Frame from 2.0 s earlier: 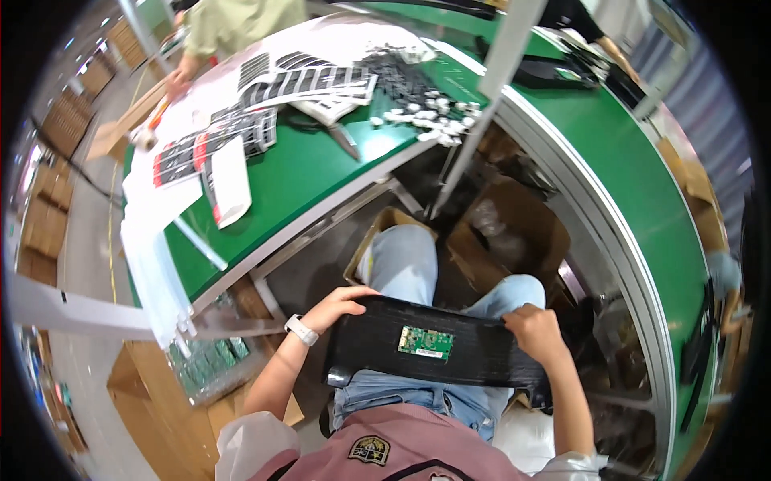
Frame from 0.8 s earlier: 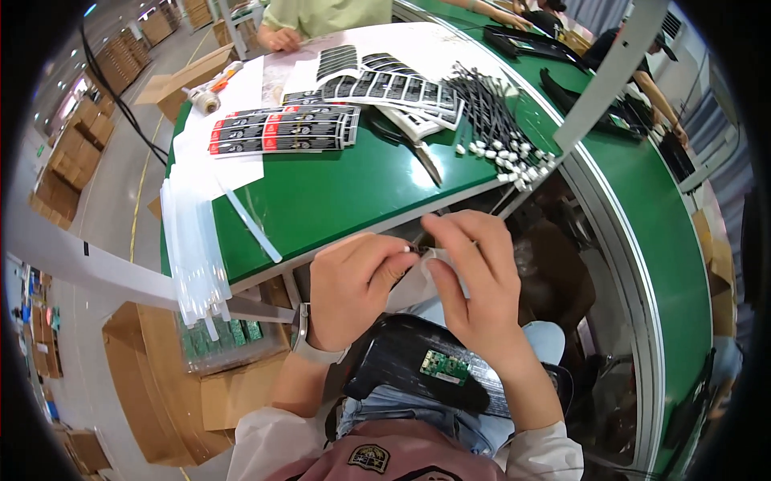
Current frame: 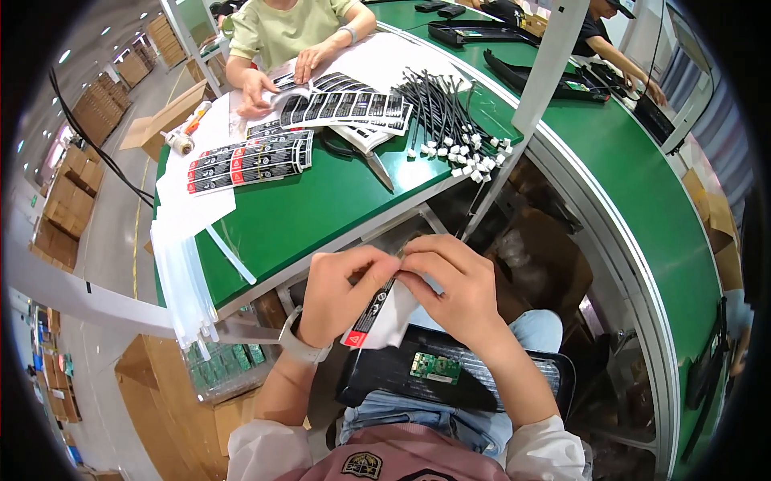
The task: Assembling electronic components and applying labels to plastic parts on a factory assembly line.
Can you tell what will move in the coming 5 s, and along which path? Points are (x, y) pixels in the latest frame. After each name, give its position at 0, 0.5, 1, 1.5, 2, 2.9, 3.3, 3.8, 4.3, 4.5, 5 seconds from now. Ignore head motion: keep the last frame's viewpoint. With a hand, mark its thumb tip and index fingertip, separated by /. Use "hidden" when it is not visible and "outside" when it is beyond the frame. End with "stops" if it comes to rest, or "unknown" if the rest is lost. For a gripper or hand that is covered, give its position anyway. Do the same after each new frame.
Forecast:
black plastic panel with circuit board: (448, 370) (448, 370) (470, 351) (462, 369) (455, 380) (450, 392) (453, 393) (465, 372) (463, 345) stops
white backing sheet with warning labels: (383, 310) (265, 201) stops
black and red warning label: (371, 313) (489, 269) (531, 294) (460, 383) (426, 366) (419, 378) (416, 377) (415, 355) hidden hidden hidden
left hand: (394, 264)/(387, 265) (224, 155)/(210, 154) (433, 312)/(419, 311) (398, 340)/(408, 334) (392, 356)/(379, 359) (383, 362)/(366, 365) (383, 367)/(353, 366) (391, 340)/(377, 341) (418, 309)/(417, 295) (411, 302)/(411, 290) (424, 187)/(439, 185)
right hand: (404, 273)/(411, 264) (505, 321)/(519, 291) (535, 353)/(543, 325) (500, 388)/(509, 377) (468, 373)/(474, 374) unknown

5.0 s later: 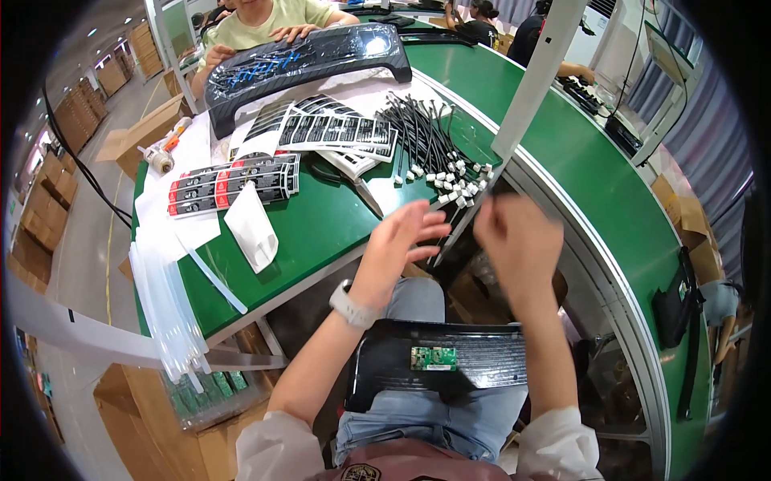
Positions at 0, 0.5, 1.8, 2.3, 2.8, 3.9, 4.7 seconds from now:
black plastic panel with circuit board: (446, 360) (446, 360) (460, 363) (458, 361) (584, 358) (572, 136) (572, 136)
black plastic panel with circuit board: (677, 301) (677, 301) (677, 301) (677, 301) (677, 301) (665, 256) (457, 413)
black cable with white connectors: (479, 202) (511, 343) (357, 316) (365, 323) hidden hidden hidden
left hand: (422, 212)/(432, 208) (488, 330)/(474, 333) (413, 353)/(420, 347) (409, 363)/(415, 353) (447, 401)/(450, 403) (419, 356)/(417, 361) (359, 324)/(394, 330)
right hand: (485, 207)/(499, 222) (487, 364)/(486, 356) (448, 357)/(457, 344) (532, 346)/(535, 328) (613, 449)/(616, 454) (660, 287)/(661, 288) (556, 381)/(554, 372)

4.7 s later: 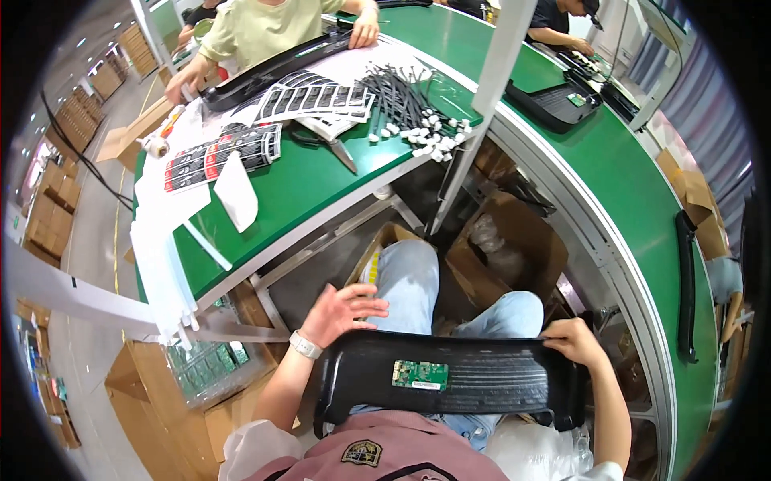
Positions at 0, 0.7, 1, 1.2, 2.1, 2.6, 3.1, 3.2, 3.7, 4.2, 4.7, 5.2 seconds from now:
black plastic panel with circuit board: (446, 378) (440, 350) (440, 350) (440, 350) (440, 350) (438, 353) (438, 349) (442, 350) (434, 346) (443, 349) stops
white backing sheet with warning labels: (236, 192) (236, 192) (236, 192) (236, 192) (236, 192) (236, 192) (236, 192) (236, 192) (239, 188) (282, 196) (378, 297) (412, 290)
black cable with white connectors: hidden hidden (418, 74) (429, 87) (457, 311) (352, 328) (343, 313) (354, 305) (323, 307) stops
left hand: (341, 285)/(378, 291) (375, 311)/(380, 302) (378, 289)/(382, 285) (379, 230)/(390, 216) (440, 328)/(442, 314) (381, 349)/(380, 345) (385, 346)/(387, 341) (394, 347)/(400, 339) (228, 165)/(203, 169) (278, 213)/(253, 184) (352, 317)/(339, 309) (408, 275)/(404, 255)
right hand: (551, 345)/(548, 336) (399, 127)/(402, 125) (421, 96)/(423, 97) (452, 127)/(456, 123) (458, 323)/(463, 324) (415, 346)/(421, 344) (432, 341)/(436, 326) (436, 341)/(440, 328) (447, 328)/(449, 320) (402, 268)/(397, 249) (398, 233)/(376, 209) (420, 274)/(423, 236)

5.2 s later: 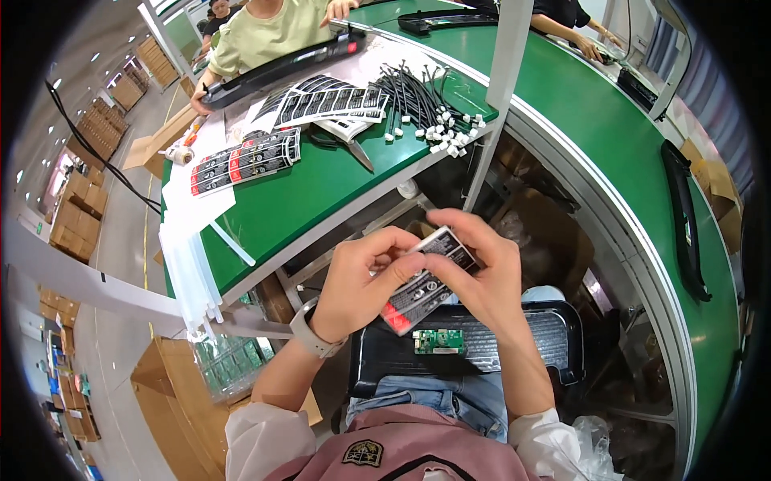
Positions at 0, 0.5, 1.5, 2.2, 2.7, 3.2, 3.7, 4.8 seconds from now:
black plastic panel with circuit board: (464, 345) (464, 345) (464, 345) (464, 345) (464, 345) (465, 342) (476, 312) (457, 325)
white backing sheet with warning labels: (424, 283) (431, 283) (429, 278) (417, 288) (342, 214) (282, 179) stops
black and red warning label: hidden hidden hidden (408, 279) (443, 242) (505, 263) (539, 301) (425, 313)
left hand: (419, 267)/(416, 248) (441, 261)/(431, 270) (457, 257)/(435, 277) (447, 243)/(439, 262) (316, 134)/(315, 149) (260, 117)/(253, 117) (416, 276)/(408, 267) (400, 296)/(387, 299)
right hand: (431, 266)/(432, 229) (455, 282)/(452, 253) (464, 278)/(470, 273) (456, 273)/(459, 254) (494, 254)/(503, 250) (519, 315)/(524, 269) (562, 341)/(571, 322) (462, 322)/(468, 326)

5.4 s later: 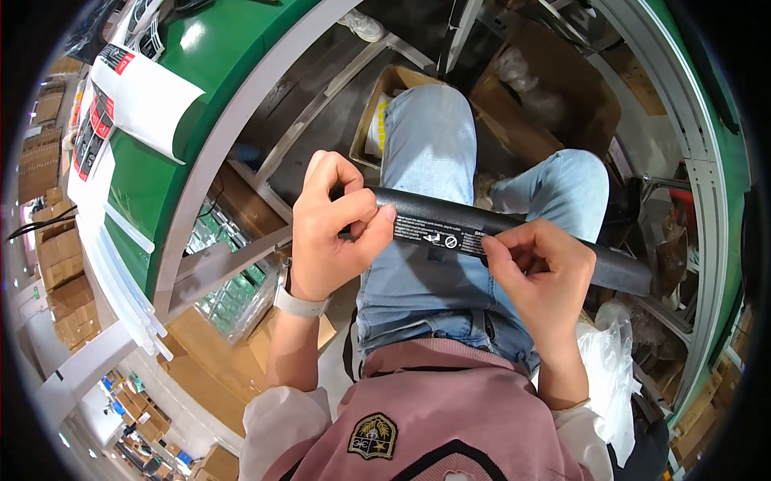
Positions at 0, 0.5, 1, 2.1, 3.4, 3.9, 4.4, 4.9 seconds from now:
black plastic panel with circuit board: (482, 236) (486, 237) (484, 232) outside hidden hidden hidden hidden
black plastic panel with circuit board: hidden hidden hidden hidden (527, 244) (496, 244) (499, 252) (499, 252)
black cable with white connectors: hidden hidden hidden hidden hidden outside (461, 95) (517, 243)
left hand: (384, 215)/(352, 229) (386, 218)/(333, 231) (381, 211)/(332, 224) (303, 141)/(311, 116) (460, 198)/(516, 177) (442, 182)/(461, 166) outside (517, 266)/(494, 253)
right hand: (489, 243)/(504, 249) (487, 246)/(502, 252) (474, 262)/(492, 224) unknown

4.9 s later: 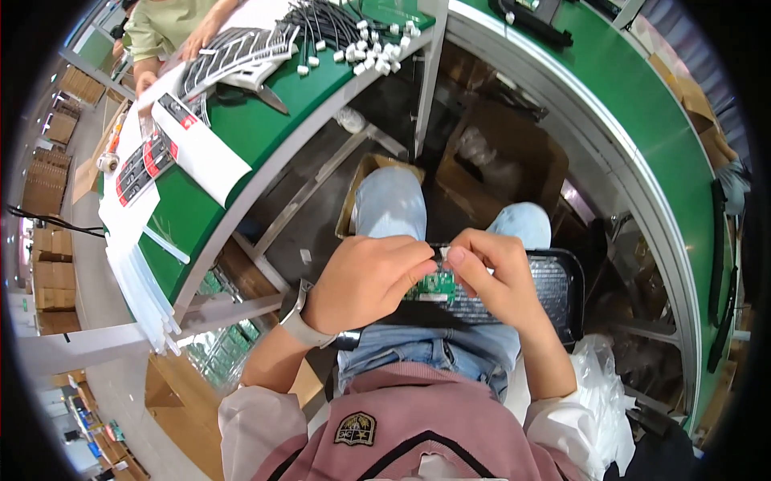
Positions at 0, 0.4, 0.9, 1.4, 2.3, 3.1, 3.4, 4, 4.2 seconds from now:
white backing sheet with warning labels: (200, 148) (200, 148) (200, 148) (200, 148) (215, 154) (339, 226) (384, 189) (236, 137) (200, 147)
black and red warning label: hidden hidden hidden hidden hidden (355, 223) (409, 186) (418, 150) (455, 163)
black cable with white connectors: (428, 253) (340, 280) (329, 241) (342, 235) (339, 263) stops
left hand: (431, 268)/(417, 264) (401, 295)/(414, 276) (387, 283)/(388, 281) (395, 280)/(396, 276) (198, 125)/(167, 127) (355, 195)/(365, 155) (369, 204)/(378, 181) (175, 92)/(176, 99) (140, 97)/(127, 101)
right hand: (450, 259)/(453, 264) (415, 292)/(423, 291) (451, 286)/(455, 270) (447, 283)/(451, 264) (390, 232)/(389, 225) (382, 197)/(386, 182) (404, 193)/(408, 170) (484, 169)/(494, 167) (484, 226)/(492, 178)

